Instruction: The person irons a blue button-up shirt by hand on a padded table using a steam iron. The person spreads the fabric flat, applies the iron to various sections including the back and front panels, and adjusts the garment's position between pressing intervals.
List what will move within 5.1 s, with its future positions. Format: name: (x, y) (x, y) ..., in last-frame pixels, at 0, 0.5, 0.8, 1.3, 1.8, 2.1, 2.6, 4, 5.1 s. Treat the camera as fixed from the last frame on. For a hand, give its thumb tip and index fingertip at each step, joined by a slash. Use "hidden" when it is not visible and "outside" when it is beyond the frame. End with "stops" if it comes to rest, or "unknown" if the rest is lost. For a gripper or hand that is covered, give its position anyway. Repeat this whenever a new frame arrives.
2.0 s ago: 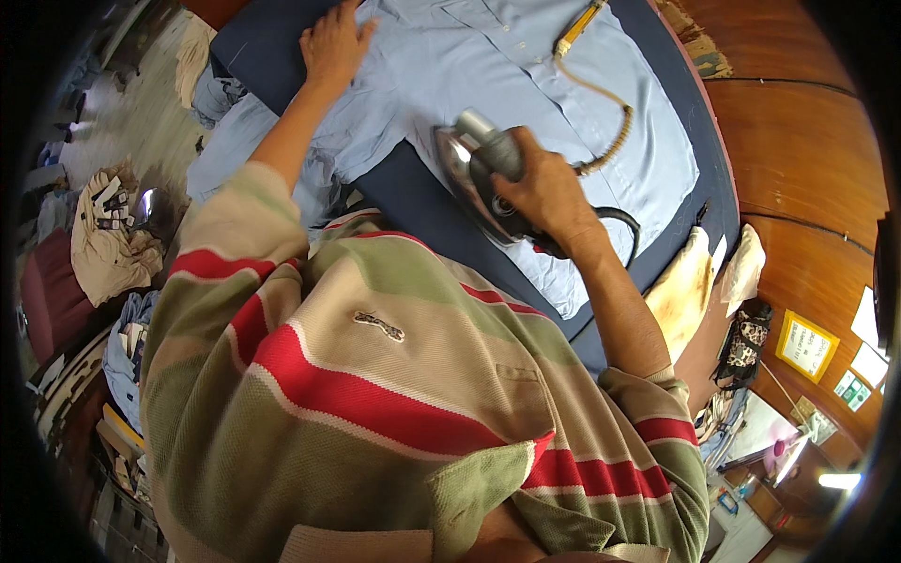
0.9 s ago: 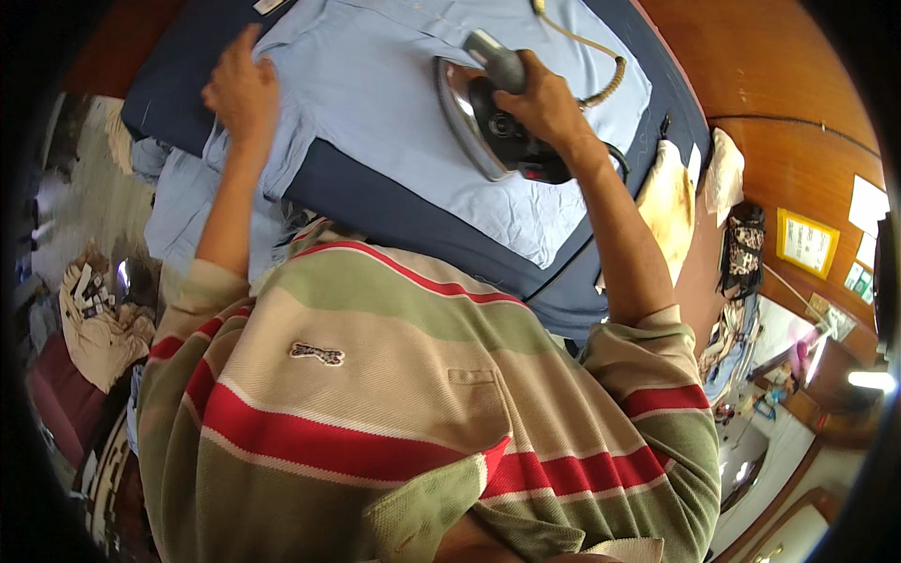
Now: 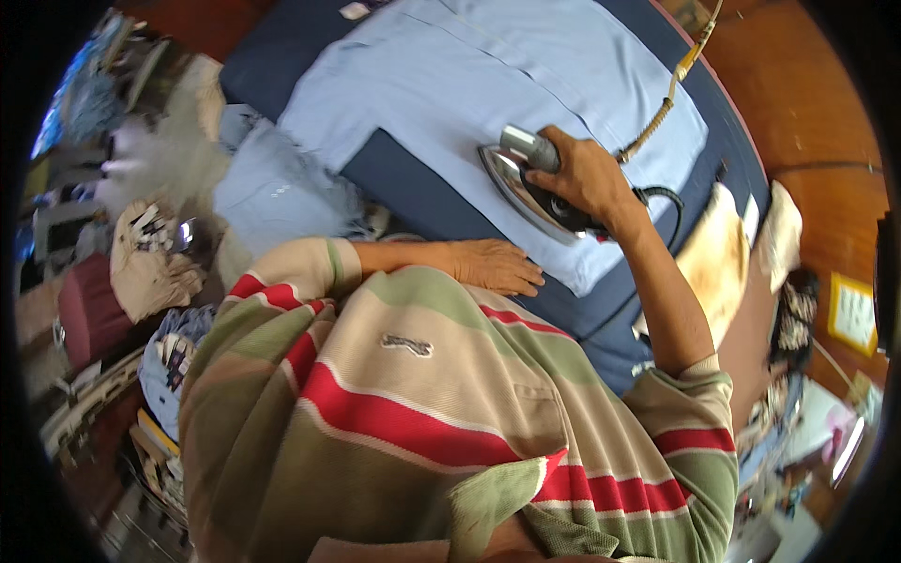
steam iron with grey handle: (542, 190) (445, 138) (442, 133) (417, 160) (496, 82) (591, 178) (609, 270) (503, 189) (633, 270)
light blue button-up shirt: (507, 91) (526, 84) (526, 91) (512, 85) (513, 114) stops
left hand: (510, 287)/(532, 279) (359, 129)/(362, 119) (363, 132)/(363, 123) (364, 139)/(363, 129) (363, 40)/(363, 23) (337, 33)/(344, 11) (452, 142)/(466, 106) (425, 98)/(441, 69) (443, 125)/(455, 94)
right hand: (537, 168)/(547, 139) (398, 102)/(433, 81) (405, 97)/(444, 86) (399, 129)/(438, 123) (473, 32)/(508, 38) (600, 124)/(621, 138) (643, 225)/(653, 249) (482, 164)/(512, 153) (671, 234)/(675, 254)

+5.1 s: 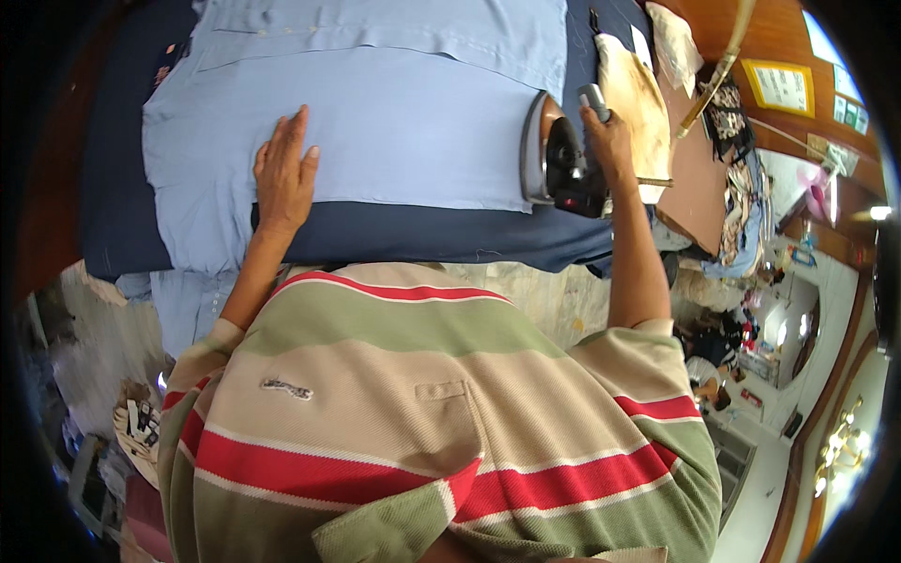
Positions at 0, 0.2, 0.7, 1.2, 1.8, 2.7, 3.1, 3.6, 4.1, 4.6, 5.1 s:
steam iron with grey handle: (563, 155) (560, 133) (296, 87) (252, 129) (215, 101) (186, 133) (194, 139) (201, 140) (316, 201) (239, 105) (206, 91)
light blue button-up shirt: (377, 82) (377, 82) (327, 74) (224, 103) (224, 103) (224, 103) (224, 103) (224, 103) (224, 103) (260, 86) (262, 96)
left hand: (314, 148)/(304, 110) (324, 152)/(313, 112) (155, 110)/(148, 118) (176, 49)/(167, 47) (168, 114)/(157, 120) (180, 206)/(189, 217) (176, 208)/(186, 220) (170, 200)/(162, 199) (178, 151)/(159, 130) (154, 110)/(151, 117) (154, 111)/(152, 119)
right hand: (581, 107)/(593, 119) (565, 84)/(575, 88) (249, 70)/(286, 46) (217, 116)/(243, 86) (162, 108)/(205, 65) (148, 146)/(160, 108) (151, 151)/(163, 108) (151, 151)/(171, 104) (292, 201)/(316, 162) (191, 79)/(233, 50) (155, 79)/(187, 45)

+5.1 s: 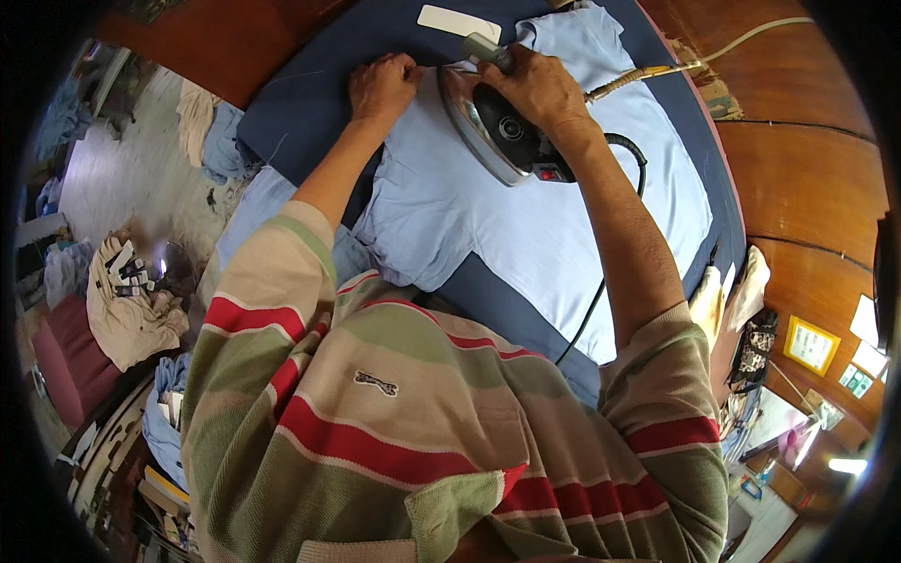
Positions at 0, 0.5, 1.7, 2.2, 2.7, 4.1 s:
steam iron with grey handle: (500, 124) (476, 128) (539, 283) (528, 304) (557, 296) (652, 184)
light blue button-up shirt: (542, 183) (547, 188) (571, 200) (564, 186) stops
left hand: (421, 69)/(409, 71) (382, 136)/(370, 134) (437, 228)/(451, 223) (427, 206)/(430, 172) (433, 147)/(439, 119) (516, 108)/(525, 75)
right hand: (481, 66)/(510, 65) (444, 85)/(473, 68) (528, 262)/(543, 236) (522, 290)/(538, 266) (551, 274)/(566, 252) (667, 146)/(671, 149)

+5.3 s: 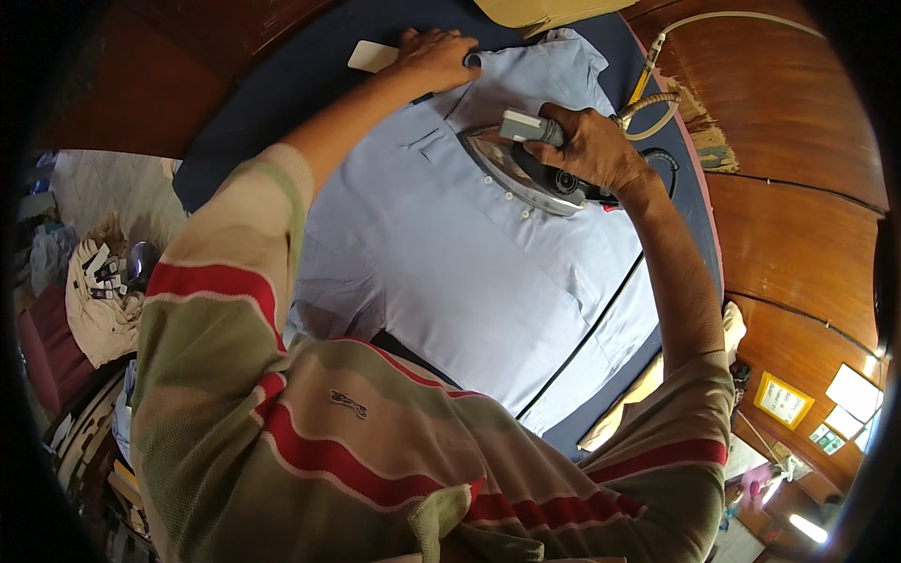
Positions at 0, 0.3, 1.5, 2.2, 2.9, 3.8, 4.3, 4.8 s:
steam iron with grey handle: (535, 166) (530, 166) (525, 145) (534, 153) (462, 140) (607, 302) (599, 322) (590, 402)
left hand: (468, 68)/(468, 41) (462, 55)/(460, 44) (295, 107)/(296, 93) (298, 106)/(296, 91) (295, 106)/(292, 92) (459, 149)/(482, 117) (450, 137)/(480, 112) (438, 355)/(465, 332)
right hand: (529, 148)/(540, 126) (527, 147)/(544, 127) (533, 152)/(534, 120) (544, 164)/(543, 126) (460, 148)/(447, 113) (624, 283)/(632, 273) (607, 312)/(619, 302) (603, 392)/(611, 387)

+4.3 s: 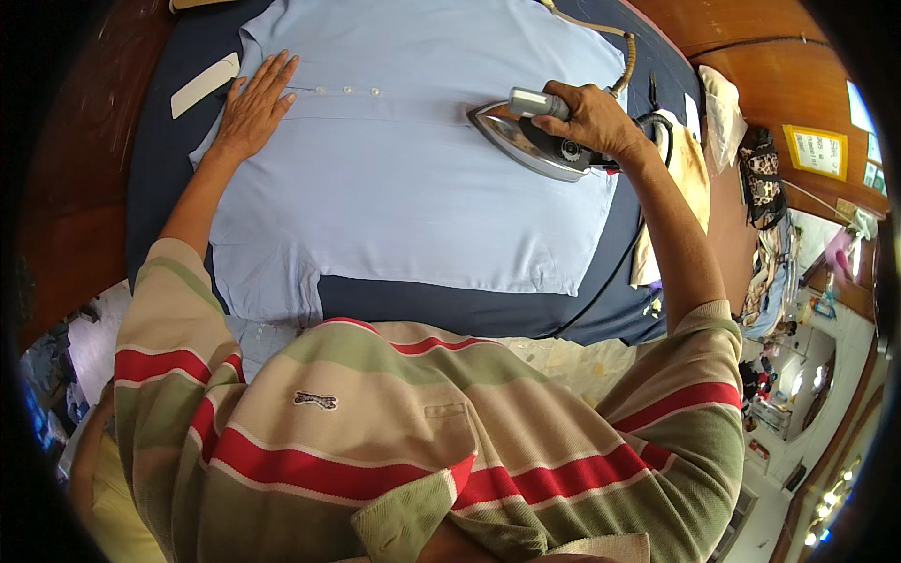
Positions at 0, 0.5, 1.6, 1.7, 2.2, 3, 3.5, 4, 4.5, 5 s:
steam iron with grey handle: (539, 137) (600, 230) (597, 161) (594, 148) (591, 119) (633, 221) (627, 197) (616, 89) (623, 101) (579, 222)
left hand: (289, 94)/(296, 58) (410, 272)/(420, 234) (561, 279)/(574, 251) (563, 297)/(575, 266) (559, 302)/(571, 271) (528, 146)/(536, 122) (505, 136)/(519, 104) (567, 291)/(585, 265) (566, 285)/(585, 261) (578, 305)/(588, 276)
right hand: (534, 120)/(548, 106) (605, 210)/(615, 202) (593, 135)/(596, 113) (589, 117)/(590, 95) (582, 84)/(579, 62) (651, 188)/(659, 187) (637, 163)/(645, 164) (621, 47)/(616, 30) (623, 61)/(622, 49) (569, 211)/(565, 173)

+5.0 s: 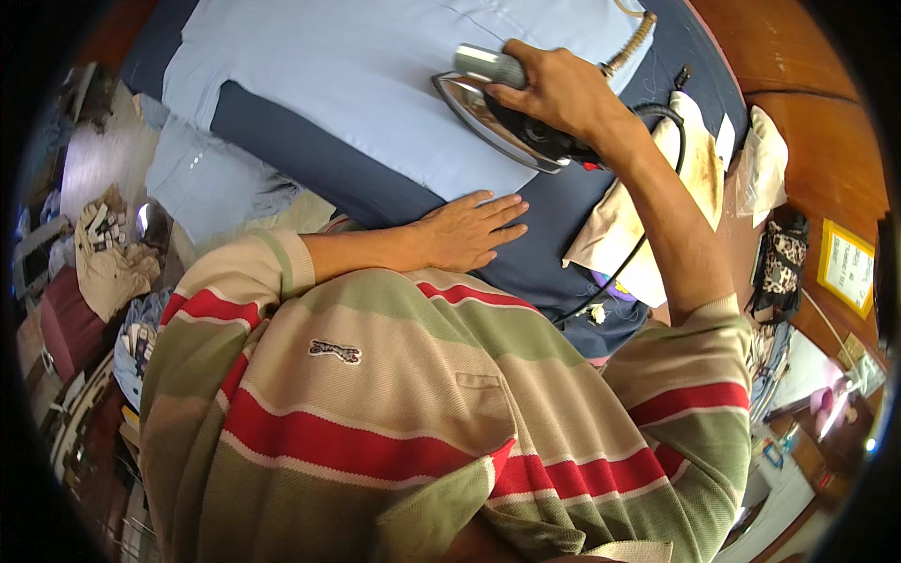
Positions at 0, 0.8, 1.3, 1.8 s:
steam iron with grey handle: (510, 117) (383, 98) (640, 186) (686, 203)
light blue button-up shirt: (408, 56) (408, 56) (420, 21) (396, 70)
left hand: (494, 257)/(522, 228) (506, 254)/(531, 232) (323, 89)/(329, 97) (343, 250)/(345, 249)
right hand: (493, 87)/(511, 58) (334, 93)/(341, 54) (657, 138)/(675, 118) (717, 161)/(747, 154)

